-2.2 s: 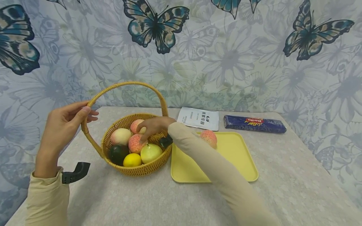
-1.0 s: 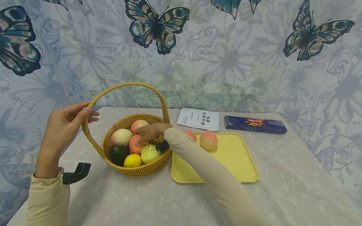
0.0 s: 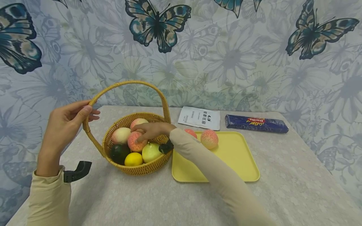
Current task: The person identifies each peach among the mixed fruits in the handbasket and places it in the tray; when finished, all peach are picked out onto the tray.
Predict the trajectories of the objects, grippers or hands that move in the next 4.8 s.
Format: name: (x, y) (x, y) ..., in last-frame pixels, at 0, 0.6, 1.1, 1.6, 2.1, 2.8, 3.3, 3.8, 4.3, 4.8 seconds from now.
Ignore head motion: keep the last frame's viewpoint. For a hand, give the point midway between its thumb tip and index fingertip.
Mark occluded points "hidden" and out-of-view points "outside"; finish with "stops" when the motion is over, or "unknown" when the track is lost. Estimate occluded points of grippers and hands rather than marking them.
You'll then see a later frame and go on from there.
pink speckled peach: (136, 141) (137, 136) (141, 134) (144, 129) (155, 122) (162, 125) (164, 126) (166, 128) (168, 130) (173, 128)
right hand: (129, 136) (129, 133) (132, 131) (137, 126) (149, 118) (156, 120) (159, 122) (159, 123) (162, 125) (167, 124)

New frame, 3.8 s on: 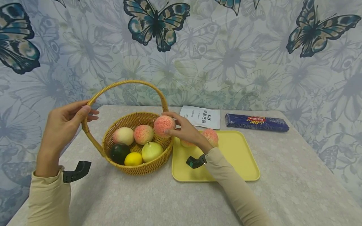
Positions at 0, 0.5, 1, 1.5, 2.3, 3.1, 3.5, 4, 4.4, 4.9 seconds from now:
pink speckled peach: (165, 127) (167, 129) (172, 127) (177, 126) (185, 125) (195, 121) (202, 120) (213, 117) (217, 116) (220, 118)
right hand: (158, 122) (161, 124) (166, 123) (171, 121) (179, 119) (191, 116) (197, 115) (208, 112) (212, 111) (216, 113)

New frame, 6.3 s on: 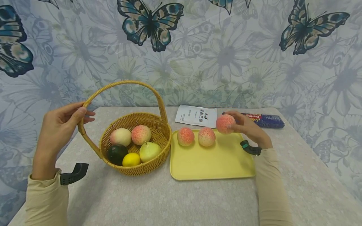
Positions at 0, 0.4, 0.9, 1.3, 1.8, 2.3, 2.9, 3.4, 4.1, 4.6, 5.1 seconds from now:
pink speckled peach: (226, 124) (226, 128) (226, 130) (227, 133) (226, 135) stops
right hand: (222, 120) (222, 124) (223, 125) (222, 128) (222, 130) (221, 132) (221, 131) (221, 131) (222, 129) (222, 128) (222, 122)

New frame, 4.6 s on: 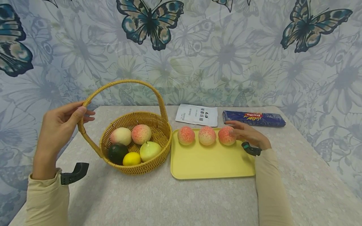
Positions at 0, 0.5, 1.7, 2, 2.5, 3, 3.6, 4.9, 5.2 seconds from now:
right hand: (223, 127) (223, 121) (180, 114) (169, 117) (154, 119) (144, 119) (137, 123) (134, 130) (135, 132)

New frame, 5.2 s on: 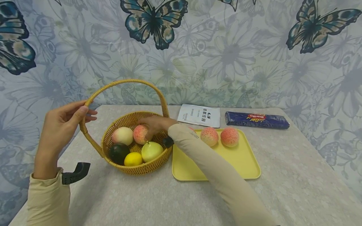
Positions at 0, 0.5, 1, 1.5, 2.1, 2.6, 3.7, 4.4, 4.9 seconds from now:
pink and cream speckled peach: (143, 134) (142, 134) (143, 135) (143, 136) (143, 135) (143, 134) (147, 131) (152, 131) (156, 132)
right hand: (137, 131) (137, 132) (140, 133) (138, 134) (136, 135) (138, 133) (140, 129) (145, 128) (149, 128)

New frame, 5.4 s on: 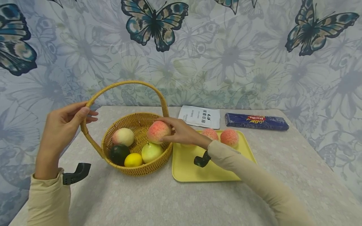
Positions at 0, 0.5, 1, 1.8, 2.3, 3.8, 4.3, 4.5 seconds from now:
pink and cream speckled peach: (159, 132) (166, 134) (174, 135) (184, 140) (187, 145) (190, 159) stops
right hand: (153, 130) (161, 131) (169, 132) (179, 138) (181, 143) (184, 156) stops

